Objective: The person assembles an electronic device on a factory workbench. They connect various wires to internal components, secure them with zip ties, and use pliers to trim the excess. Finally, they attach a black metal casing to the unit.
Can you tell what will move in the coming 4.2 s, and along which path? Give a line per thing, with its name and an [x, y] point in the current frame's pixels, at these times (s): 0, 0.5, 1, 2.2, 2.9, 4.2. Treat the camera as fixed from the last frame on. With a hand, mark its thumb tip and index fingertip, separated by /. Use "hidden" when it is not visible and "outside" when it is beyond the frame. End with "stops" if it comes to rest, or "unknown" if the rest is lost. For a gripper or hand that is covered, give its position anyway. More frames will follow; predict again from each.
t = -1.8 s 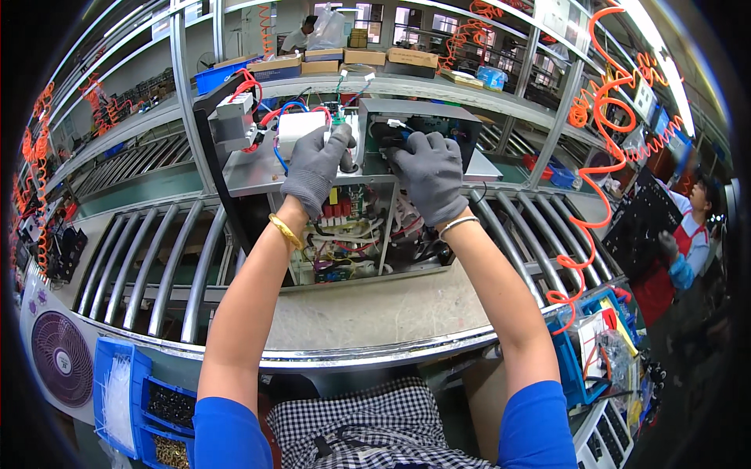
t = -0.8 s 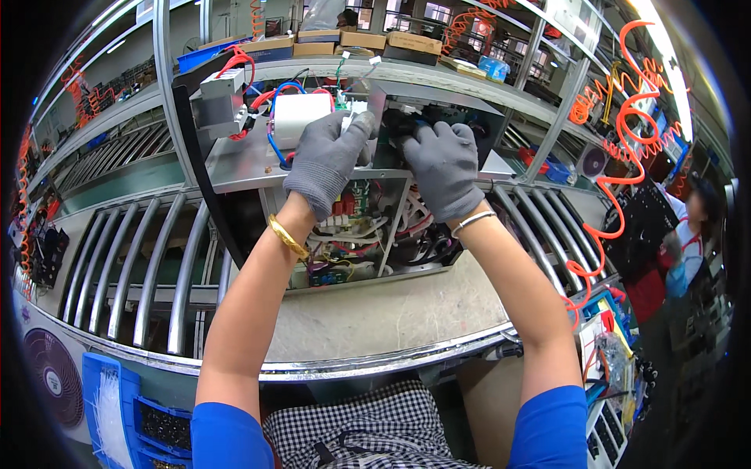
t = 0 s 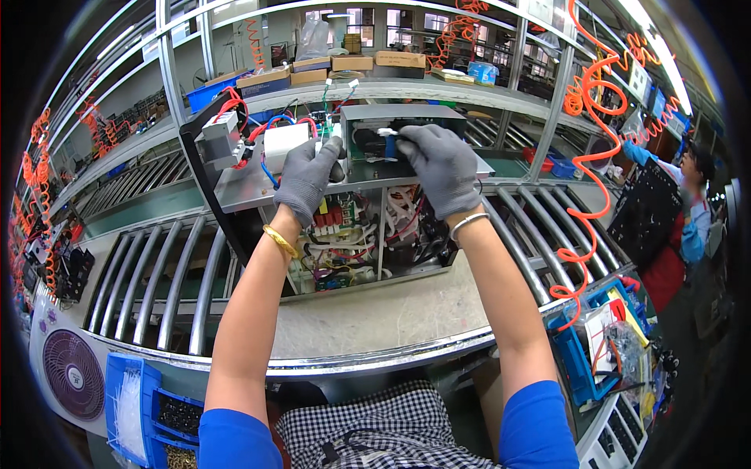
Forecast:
bunch of white zip ties: [333, 147] [368, 171] [391, 147] [329, 105] [336, 104] [327, 206]
black cable with white connector: [390, 131] [410, 149] [414, 147] hidden hidden hidden
left hand: [337, 137]/[341, 155] [389, 157]/[377, 150] [400, 146]/[386, 142] [353, 99]/[340, 90] [360, 107]/[357, 103] [365, 189]/[363, 165]
right hand: [403, 144]/[409, 134] [416, 158]/[420, 148] [408, 161]/[409, 146] [411, 132]/[424, 130] [406, 131]/[418, 131] [446, 241]/[457, 228]

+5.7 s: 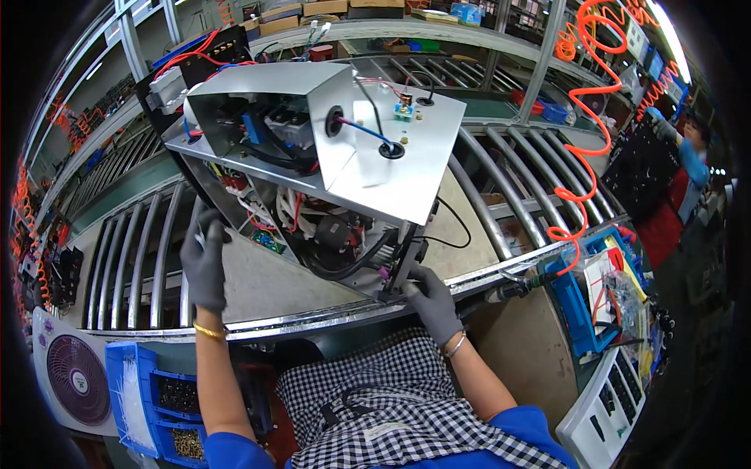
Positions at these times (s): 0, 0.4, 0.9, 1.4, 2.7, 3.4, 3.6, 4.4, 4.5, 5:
open metal electronic chassis: [311, 170] [329, 163] stops
bunch of white zip ties: [202, 238] [384, 324] [417, 221] [422, 206] [420, 191] [411, 265] [421, 263] [426, 258] [426, 259] [409, 213]
blue wire: [364, 129] [408, 200] [400, 188] [410, 193] [409, 181] [425, 191] stops
white zip tie: hidden hidden hidden hidden [435, 179] [440, 205] [441, 205] [437, 198] [437, 200] [436, 206]
left hand: [214, 221]/[216, 211] [408, 321]/[411, 295] [440, 221]/[429, 200] [436, 209]/[434, 194] [428, 190]/[422, 183] [433, 205]/[439, 213] [431, 196]/[435, 204] [427, 192]/[431, 201] [427, 193]/[431, 203] [433, 199]/[435, 210]
right hand: [409, 282]/[412, 268] [421, 221]/[428, 190] [417, 197]/[409, 189] [444, 204]/[440, 192] [451, 169]/[446, 174] [451, 218]/[449, 214] [452, 216]/[448, 211] [443, 206]/[439, 203] stops

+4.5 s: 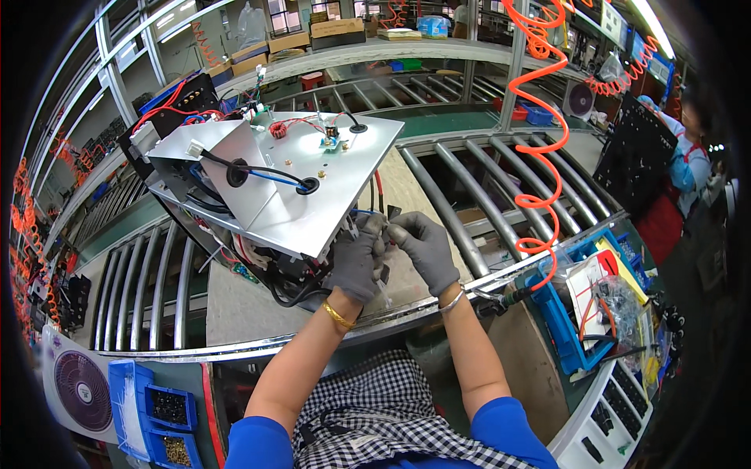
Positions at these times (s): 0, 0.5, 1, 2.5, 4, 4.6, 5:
bunch of white zip ties: [380, 284] [360, 240] [371, 218] [352, 322] hidden hidden [326, 306]
white zip tie: hidden hidden hidden hidden [338, 279] [371, 277] [377, 263]
left hand: [376, 219]/[382, 227] [381, 223]/[387, 234] [384, 202]/[394, 218] [369, 329]/[369, 304] [348, 267]/[345, 265] [330, 279]/[338, 268] [331, 272]/[337, 268]
right hand: [393, 229]/[392, 228] [391, 232]/[390, 228] [406, 209]/[405, 205] [355, 324]/[349, 306] [363, 251]/[352, 261] [419, 253]/[408, 259] [428, 251]/[419, 243]

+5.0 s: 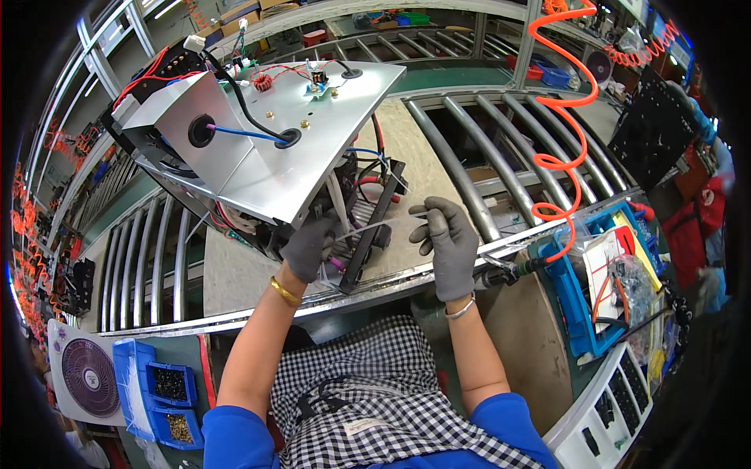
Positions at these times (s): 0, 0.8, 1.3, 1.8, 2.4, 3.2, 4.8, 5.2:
white zip tie: [378, 224] [369, 188] hidden hidden [370, 203] [363, 220] hidden hidden
left hand: [331, 232]/[337, 228] [360, 220]/[346, 215] [355, 219]/[341, 206] [355, 220]/[342, 210] [363, 220]/[373, 226] [365, 228]/[363, 228] [366, 226]/[365, 218] [367, 226]/[353, 210]
right hand: [435, 211]/[426, 203] [402, 201]/[398, 183] [366, 205]/[355, 192] [362, 197]/[354, 188] [379, 208]/[373, 194] [371, 216]/[371, 208] [365, 208]/[364, 200] [368, 212]/[368, 207]

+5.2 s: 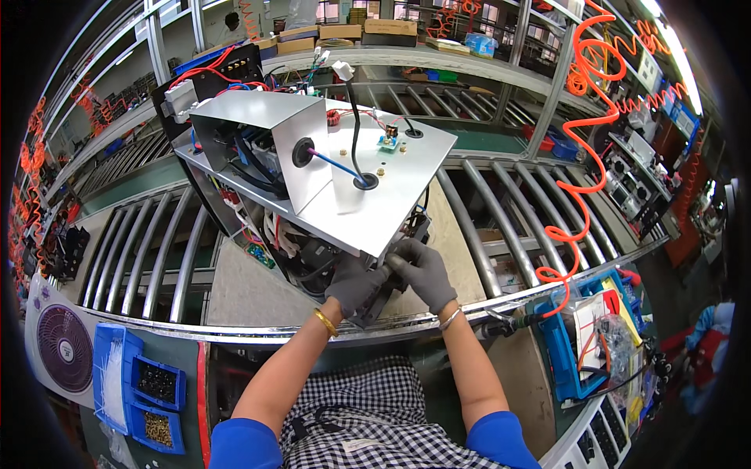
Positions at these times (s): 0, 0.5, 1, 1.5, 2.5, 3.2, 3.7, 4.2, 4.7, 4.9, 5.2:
bunch of white zip ties: [358, 305] [362, 306] [378, 307] [382, 306] [331, 356] [297, 233] [313, 220] [317, 242] [283, 228] [287, 231] [298, 271]
white zip tie: hidden hidden hidden hidden hidden [386, 322] [373, 294] [411, 299] [337, 231] [335, 232] [331, 244]
left hand: [390, 269]/[375, 252] [361, 251]/[365, 260] [365, 247]/[376, 245] [363, 239]/[380, 239] [294, 293]/[313, 279] [309, 228]/[305, 208] [336, 223]/[343, 212] [330, 235]/[328, 225] [303, 218]/[308, 243] [299, 220]/[311, 228] [311, 256]/[322, 259]
right hand: [395, 257]/[394, 252] [404, 265]/[402, 262] [400, 246]/[399, 247] [396, 256]/[397, 254] [344, 364]/[342, 369] [421, 338]/[419, 333] [401, 312]/[402, 304] [418, 305]/[421, 292] [354, 241]/[359, 226] [352, 248]/[358, 234] [342, 256]/[346, 241]

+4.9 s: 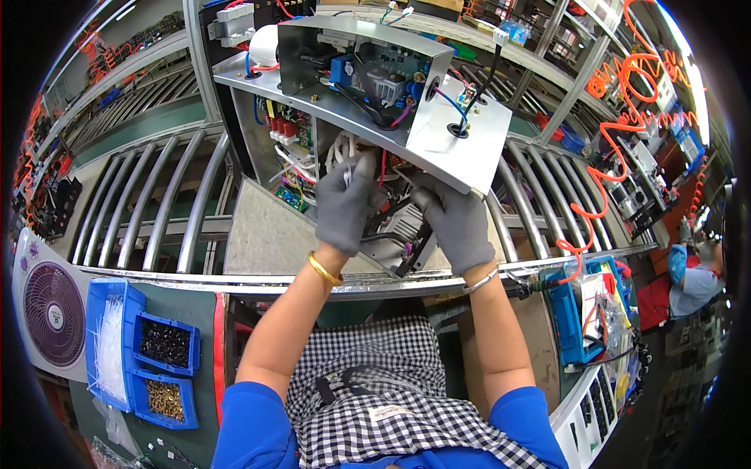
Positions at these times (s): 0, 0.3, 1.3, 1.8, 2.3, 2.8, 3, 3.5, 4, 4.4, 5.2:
bunch of white zip ties: [350, 170] [357, 213] [362, 206] [362, 197] [361, 187] [380, 269] [386, 295] [410, 280] hidden hidden hidden
white zip tie: [404, 176] [401, 188] [393, 190] [386, 187] [388, 197] [395, 200] stops
white zip tie: hidden hidden hidden hidden hidden hidden hidden [420, 277] [466, 269] [461, 229] [427, 234]
left hand: [368, 160]/[374, 170] [376, 198]/[383, 203] [387, 199]/[393, 210] [380, 186]/[391, 201] [380, 177]/[391, 192] [390, 302]/[391, 275] [395, 298]/[398, 273] [406, 285]/[412, 260] [402, 232]/[404, 210] [412, 226]/[408, 207] [415, 234]/[406, 228]
right hand: [417, 194]/[421, 182] [407, 200]/[410, 187] [401, 211]/[408, 204] [391, 218]/[398, 207] [411, 207]/[404, 209] [386, 303]/[387, 288] [395, 297]/[396, 284] [435, 274]/[431, 269] [496, 265]/[491, 262] [490, 239]/[491, 235] [436, 240]/[437, 234]

